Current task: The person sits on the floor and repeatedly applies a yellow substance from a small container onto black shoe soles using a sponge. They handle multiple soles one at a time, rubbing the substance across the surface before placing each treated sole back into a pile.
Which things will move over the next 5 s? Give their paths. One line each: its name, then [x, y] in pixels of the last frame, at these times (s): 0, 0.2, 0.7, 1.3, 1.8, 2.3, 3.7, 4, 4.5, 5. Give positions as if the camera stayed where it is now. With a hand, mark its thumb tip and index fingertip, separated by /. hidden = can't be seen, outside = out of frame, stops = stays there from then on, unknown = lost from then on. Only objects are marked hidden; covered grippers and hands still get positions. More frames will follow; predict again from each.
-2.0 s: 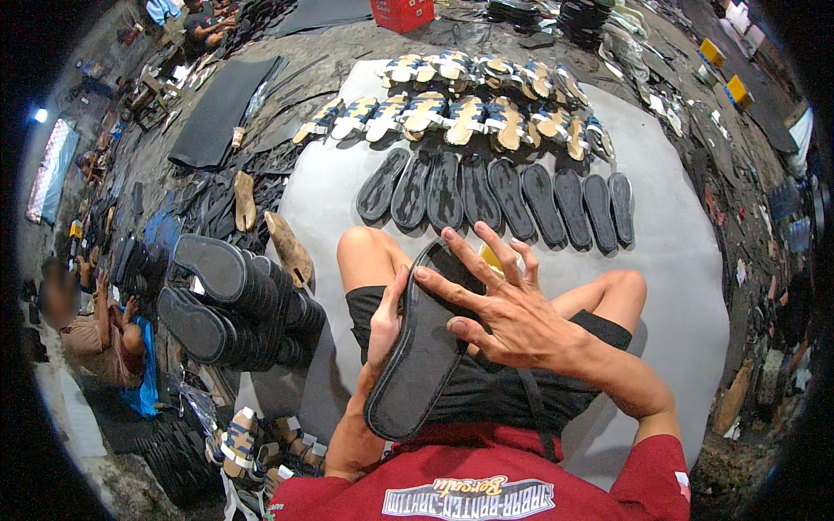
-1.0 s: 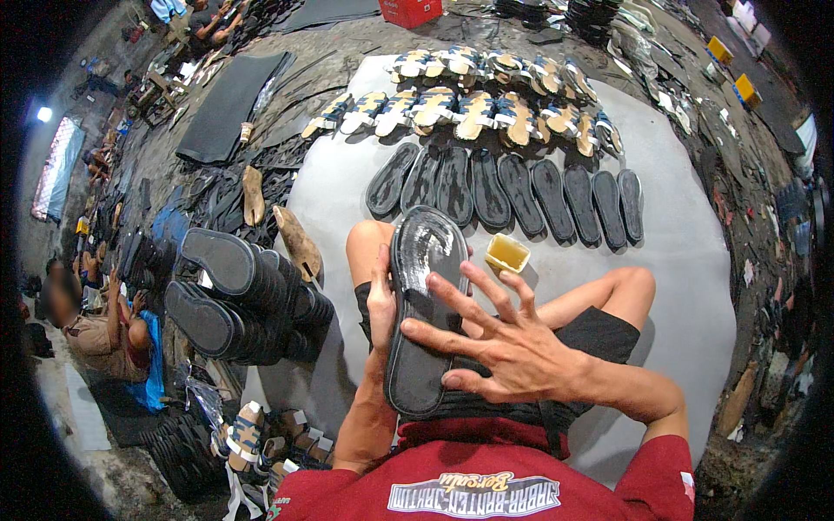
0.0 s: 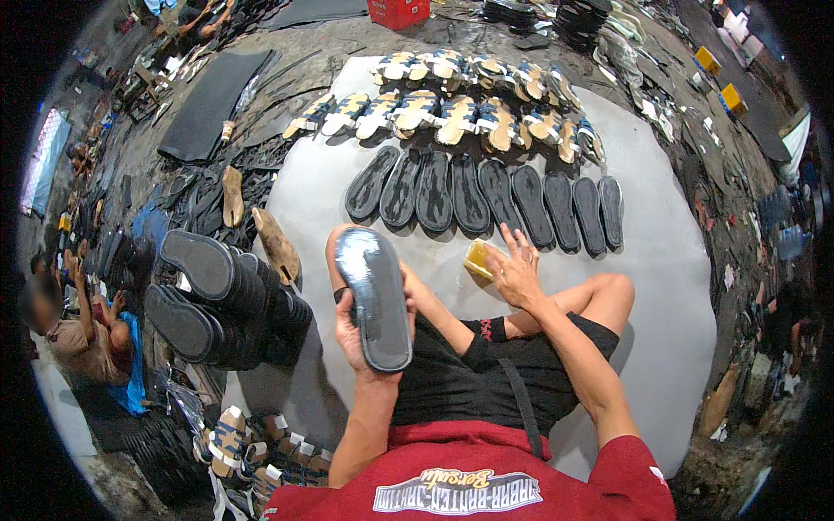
black shoe sole: [375, 298] [389, 289] [413, 268] [420, 280] [421, 286] [424, 288] [419, 333] [423, 348] [408, 355] [386, 304]
left hand: [345, 291]/[388, 264] [358, 286]/[402, 263] [373, 268]/[417, 252] [379, 277]/[413, 257] [391, 279]/[420, 258] [411, 326]/[415, 272] [362, 292]/[392, 249] [376, 284]/[409, 242] [378, 274]/[425, 264] [334, 270]/[376, 249]
right hand: [489, 264]/[485, 251] [498, 262]/[492, 251] [511, 270]/[460, 253] [440, 312]/[425, 260] [434, 344]/[407, 300] [428, 371]/[394, 337] [408, 333]/[396, 268] [422, 321]/[399, 269] [443, 330]/[408, 293] [494, 247]/[483, 226]

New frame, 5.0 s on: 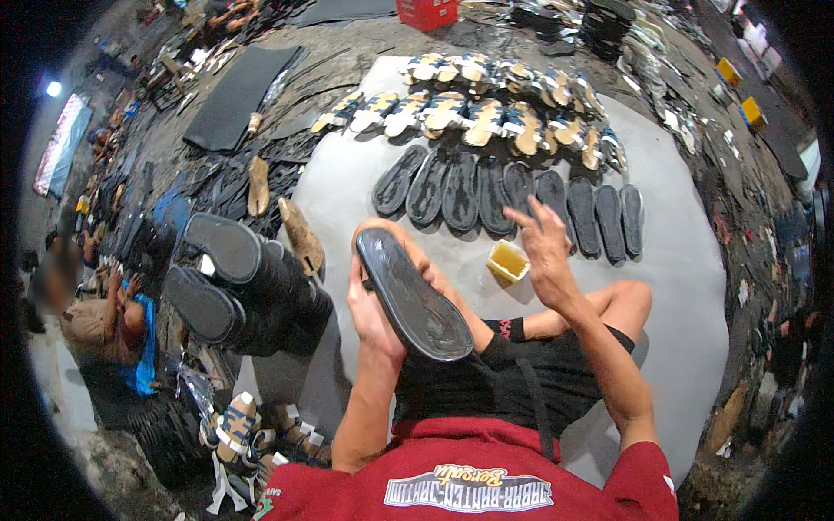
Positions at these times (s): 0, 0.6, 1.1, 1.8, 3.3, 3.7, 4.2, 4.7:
black shoe sole: [410, 297] [409, 305] [444, 309] [441, 317] [445, 309] [440, 303] [428, 295] [353, 156]
left hand: [361, 260]/[405, 242] [372, 285]/[431, 274] [402, 287]/[449, 268] [413, 289]/[455, 274] [420, 287]/[452, 263] [408, 276]/[447, 266] [402, 275]/[443, 266] [328, 149]/[358, 137]
right hand: [519, 247]/[508, 226] [535, 262]/[528, 267] [466, 302]/[456, 256] [468, 310]/[449, 270] [449, 365]/[417, 342] [471, 349]/[438, 317] [462, 331]/[437, 298] [588, 246]/[571, 210]

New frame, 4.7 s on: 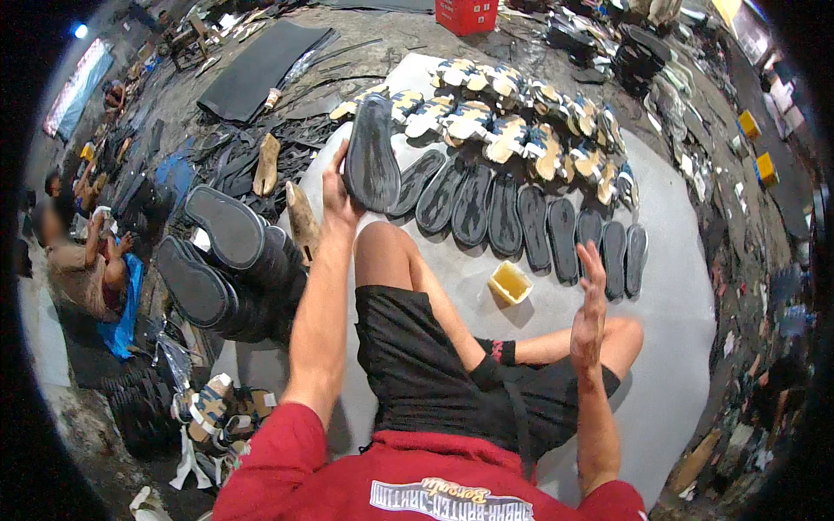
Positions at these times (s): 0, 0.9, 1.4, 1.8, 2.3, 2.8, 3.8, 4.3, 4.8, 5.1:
black shoe sole: [371, 154] [382, 169] stops
small stack of black soles: [231, 231] [231, 231] [231, 231] [235, 231] [308, 272] [320, 383] [331, 375] stops
black shoe sole: hidden hidden hidden hidden hidden hidden [334, 351] [458, 334] [452, 324] [449, 330]
left hand: [346, 142]/[379, 135] [372, 149]/[370, 148] [327, 258]/[320, 257] [232, 241]/[246, 251] [230, 305]/[236, 275] [319, 361]/[338, 323] [331, 354]/[323, 319] [406, 312]/[459, 293] [430, 329]/[467, 295] [422, 318]/[454, 294]
right hand: [597, 286]/[584, 246] [610, 352]/[602, 328] [583, 327]/[581, 301] [565, 327]/[563, 295] [574, 325]/[570, 298] [503, 298]/[511, 277] [529, 293]/[519, 300] [488, 317]/[487, 255] [462, 332]/[488, 262] [462, 321]/[477, 258]

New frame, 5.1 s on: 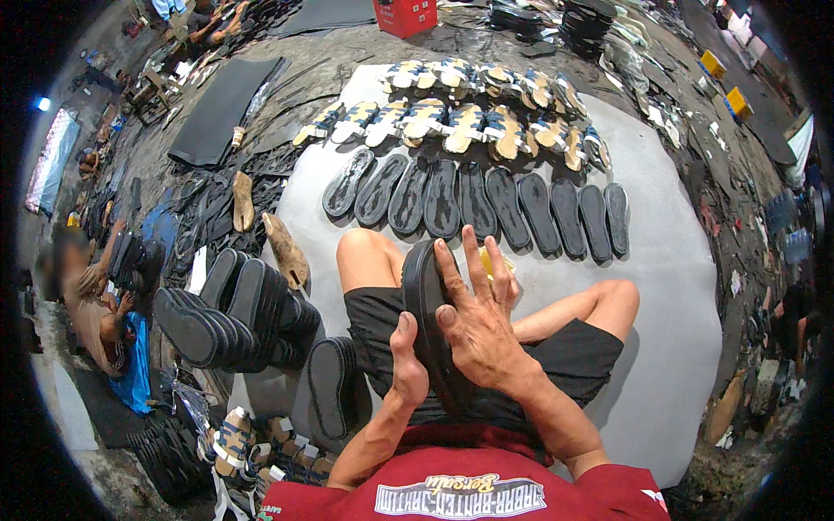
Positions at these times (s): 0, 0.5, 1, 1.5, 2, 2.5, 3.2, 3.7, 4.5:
black shoe sole: [431, 323] [439, 340] [429, 356] [425, 346] [399, 331] [385, 315] [415, 293] [425, 309] [436, 311]
left hand: [402, 316]/[430, 288] [393, 293]/[439, 279] [389, 289]/[438, 280] [382, 286]/[434, 277] [351, 298]/[406, 287] [347, 301]/[385, 281] [378, 280]/[411, 261] [397, 283]/[427, 266] [400, 295]/[427, 277]
right hand: [434, 310]/[438, 248] [439, 315]/[425, 265] [443, 338]/[417, 297] [440, 385]/[404, 352] [501, 277]/[498, 269] [520, 269]/[517, 261] [429, 396]/[409, 349] [444, 328]/[424, 286] [429, 382]/[398, 350]

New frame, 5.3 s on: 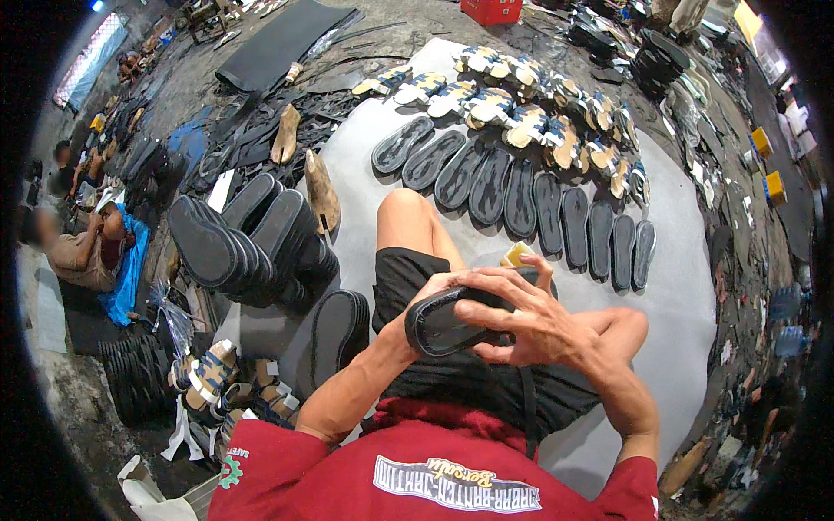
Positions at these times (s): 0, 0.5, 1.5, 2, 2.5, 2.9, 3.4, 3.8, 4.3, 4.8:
black shoe sole: [467, 313] [449, 318] [434, 343] [432, 332] [425, 288] [415, 270] [462, 280] [461, 289] [462, 288] [461, 283]
left hand: [473, 301]/[493, 275] [398, 258]/[437, 221] [439, 246]/[495, 238] [441, 235]/[494, 229] [390, 253]/[439, 251] [392, 249]/[441, 238] [440, 258]/[485, 250] [450, 263]/[496, 263] [449, 260]/[488, 263] [445, 257]/[484, 258]
right hand: [481, 349]/[450, 311] [446, 331]/[468, 247] [485, 315]/[467, 266] [462, 369]/[436, 323] [527, 267]/[524, 254] [536, 282]/[528, 281] [490, 300]/[492, 252] [499, 289]/[496, 243] [482, 310]/[474, 267] [469, 328]/[459, 284]

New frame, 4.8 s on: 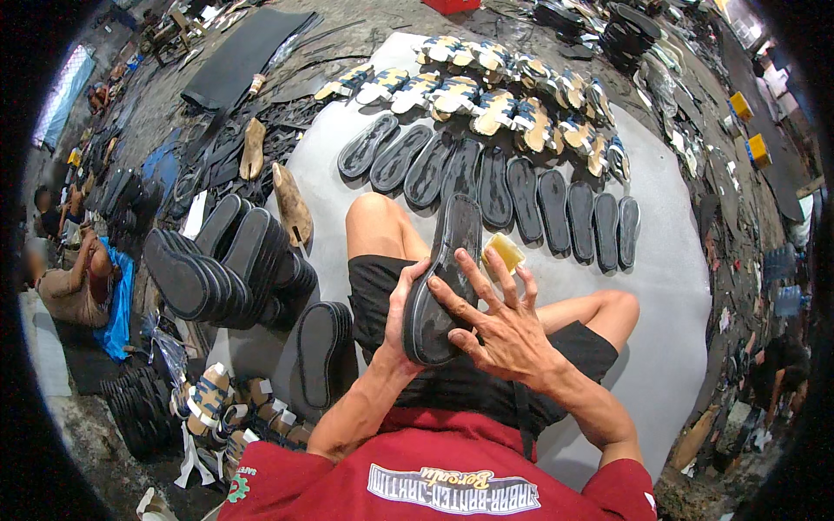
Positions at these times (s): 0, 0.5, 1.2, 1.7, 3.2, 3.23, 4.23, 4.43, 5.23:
black shoe sole: [443, 280] [449, 284] [437, 267] [428, 278] [640, 230] stops
black shoe sole: hidden hidden hidden hidden [308, 338] [309, 339] [438, 304] [454, 305] [443, 292]
left hand: [416, 261]/[456, 258] [419, 269]/[453, 262] [406, 253]/[446, 249] [403, 262]/[441, 262] [318, 368]/[279, 344] [319, 367]/[280, 344] [372, 261]/[448, 249] [391, 277]/[450, 260] [418, 286]/[447, 256]
right hand: [448, 332]/[433, 288] [444, 355]/[420, 316] [456, 353]/[428, 325] [444, 370]/[419, 332] [525, 267]/[530, 244] [515, 272]/[520, 249] [585, 240]/[521, 233] [489, 290]/[484, 224] [452, 292]/[464, 227]

